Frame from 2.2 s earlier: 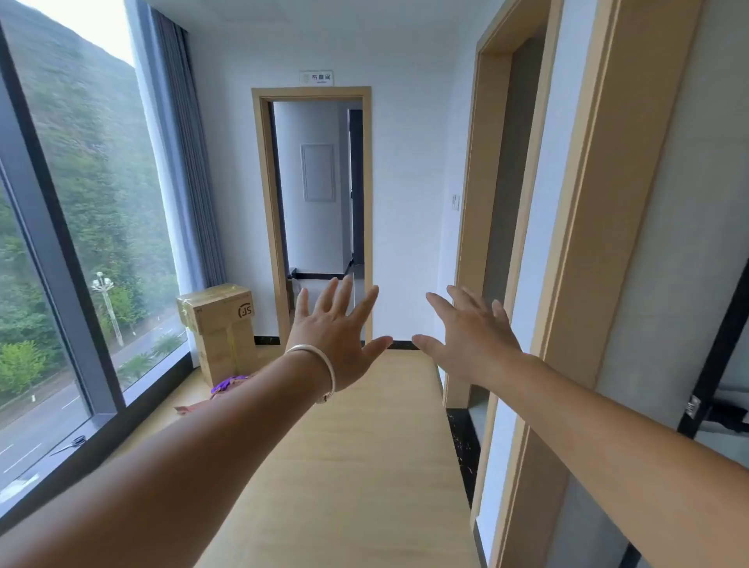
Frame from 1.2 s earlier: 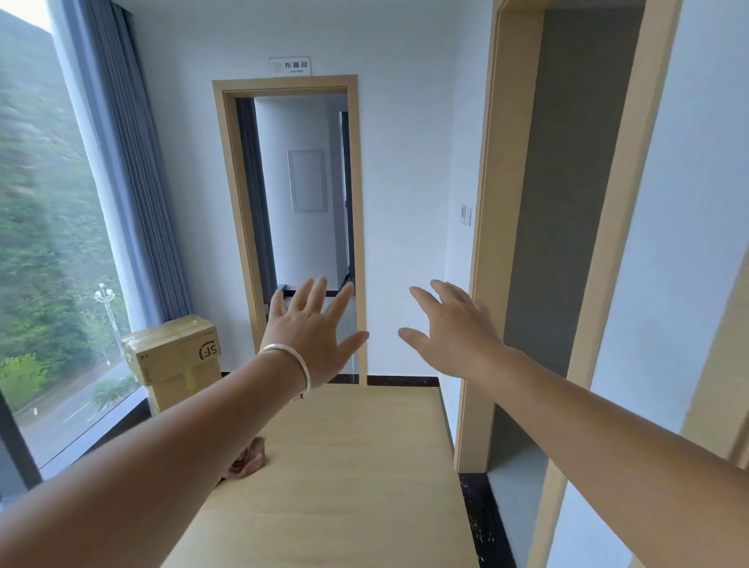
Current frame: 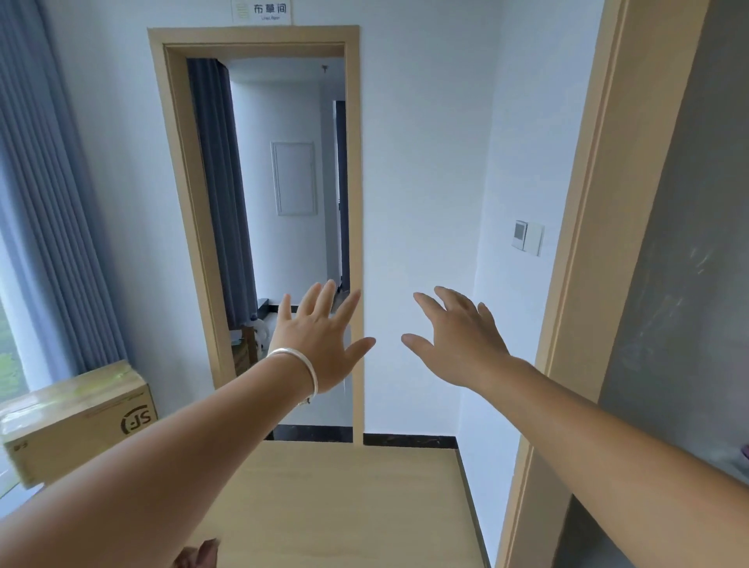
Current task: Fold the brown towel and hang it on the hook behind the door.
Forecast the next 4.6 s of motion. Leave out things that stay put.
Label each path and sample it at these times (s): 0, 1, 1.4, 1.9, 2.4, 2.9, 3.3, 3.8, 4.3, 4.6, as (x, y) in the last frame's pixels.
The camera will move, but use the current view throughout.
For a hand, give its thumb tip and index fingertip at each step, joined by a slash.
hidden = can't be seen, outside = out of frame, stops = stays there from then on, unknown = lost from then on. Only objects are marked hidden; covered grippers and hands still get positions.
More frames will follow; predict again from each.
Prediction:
left hand: (373, 334)/(358, 283) (338, 256)/(329, 235) (264, 271)/(251, 254) (152, 297)/(125, 284) (101, 384)/(68, 385) (120, 528)/(87, 542) outside outside (114, 554)/(104, 547) (122, 539)/(121, 538)
right hand: (406, 331)/(418, 291) (354, 259)/(359, 242) (276, 272)/(277, 258) (170, 293)/(159, 283) (125, 365)/(110, 360) (145, 497)/(131, 496) (121, 559)/(105, 556) (140, 541)/(139, 537) (127, 546)/(127, 547) (129, 542)/(128, 543)

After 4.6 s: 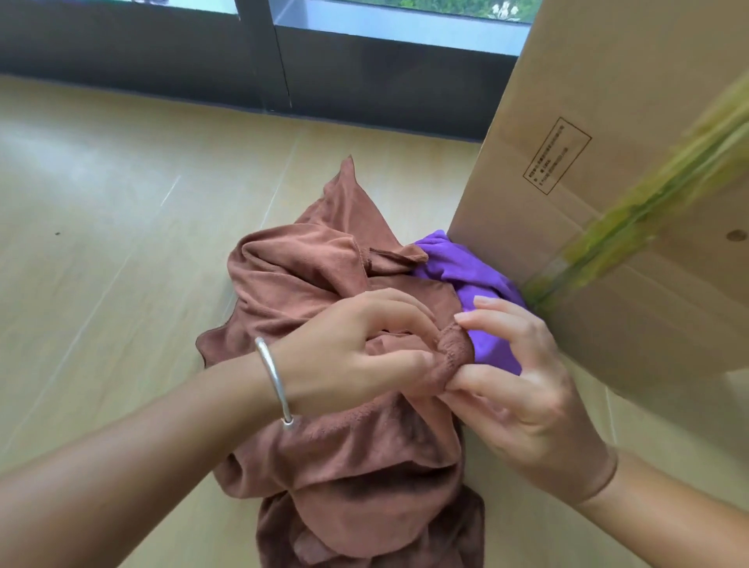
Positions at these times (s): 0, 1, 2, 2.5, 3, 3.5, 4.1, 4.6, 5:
left hand: (435, 356)/(447, 342) (340, 38)/(366, 9) unknown
right hand: (438, 379)/(438, 373) (344, 228)/(339, 207) unknown

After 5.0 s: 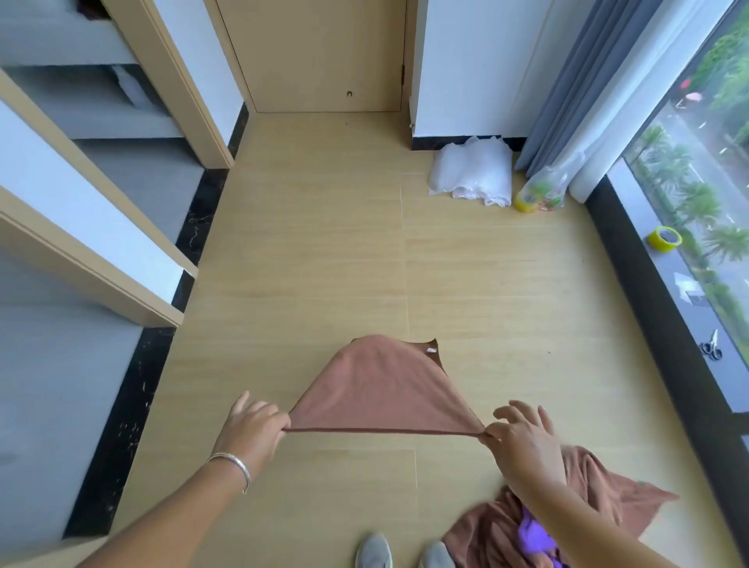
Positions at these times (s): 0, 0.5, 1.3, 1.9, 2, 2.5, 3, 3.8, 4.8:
brown towel: (384, 390) (393, 460) (392, 435) (391, 435) (391, 435) (391, 435) (391, 435) (389, 439) outside
left hand: (263, 472)/(275, 454) outside/(321, 544) (346, 391)/(346, 391) (377, 440)/(374, 419) (376, 432)/(373, 411) (373, 435)/(372, 417) (355, 466)/(358, 460) (336, 414)/(333, 415) unknown
right hand: (479, 434)/(480, 436) (469, 527)/(474, 533) (434, 389)/(439, 390) (406, 436)/(406, 417) (406, 430)/(407, 410) (409, 439)/(407, 418) (420, 467)/(414, 463) (452, 422)/(446, 418) unknown

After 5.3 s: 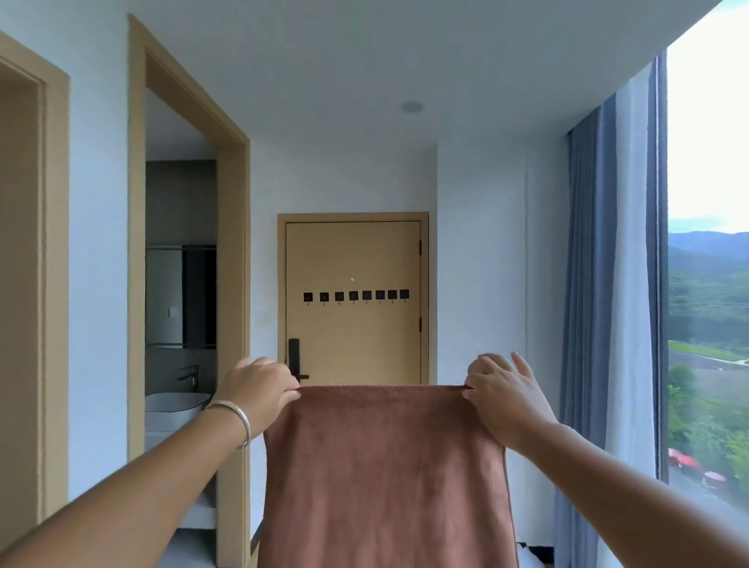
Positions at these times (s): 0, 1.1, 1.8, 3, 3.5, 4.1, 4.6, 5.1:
brown towel: (386, 478) (323, 382) (294, 351) (301, 325) (298, 319) (301, 313) (304, 316) (306, 320)
left hand: (297, 385)/(282, 401) (275, 343)/(275, 345) (262, 322)/(263, 326) (280, 306)/(278, 310) (280, 300)/(280, 303) (296, 304)/(297, 302) (297, 311)/(299, 307) (300, 321)/(302, 320)
right hand: (464, 385)/(461, 386) (364, 344)/(364, 347) (327, 323)/(326, 325) (323, 307)/(324, 309) (320, 302)/(317, 302) (316, 301)/(310, 298) (315, 309)/(312, 304) (312, 322)/(312, 313)

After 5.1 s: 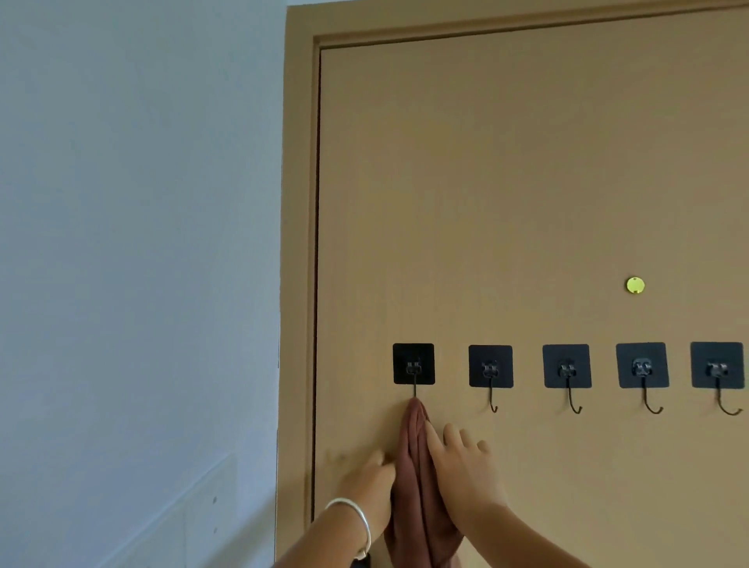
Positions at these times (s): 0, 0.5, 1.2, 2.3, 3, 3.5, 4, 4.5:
brown towel: (418, 492) (411, 567) outside hidden hidden hidden hidden hidden
left hand: (380, 481)/(387, 465) (402, 525)/(382, 499) (482, 429)/(481, 374) unknown
right hand: (443, 490)/(432, 437) (413, 513)/(426, 464) (527, 447)/(538, 396) unknown

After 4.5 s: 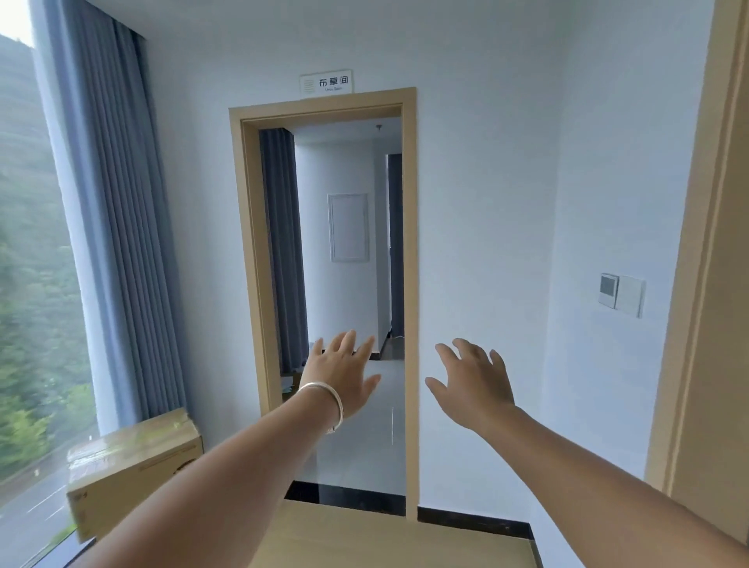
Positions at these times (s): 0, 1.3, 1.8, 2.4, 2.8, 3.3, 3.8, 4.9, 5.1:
brown towel: outside outside outside outside outside outside outside (98, 546) (69, 536)
left hand: (379, 370)/(371, 329) (262, 298)/(255, 282) (117, 373)/(94, 360) (104, 522)/(76, 526) outside outside outside (66, 552)/(54, 554) (10, 545)/(4, 544)
right hand: (432, 373)/(441, 345) (282, 295)/(285, 282) (153, 357)/(146, 346) (142, 482)/(127, 480) (187, 567)/outside outside outside (92, 490)/(81, 499) (42, 461)/(38, 470)

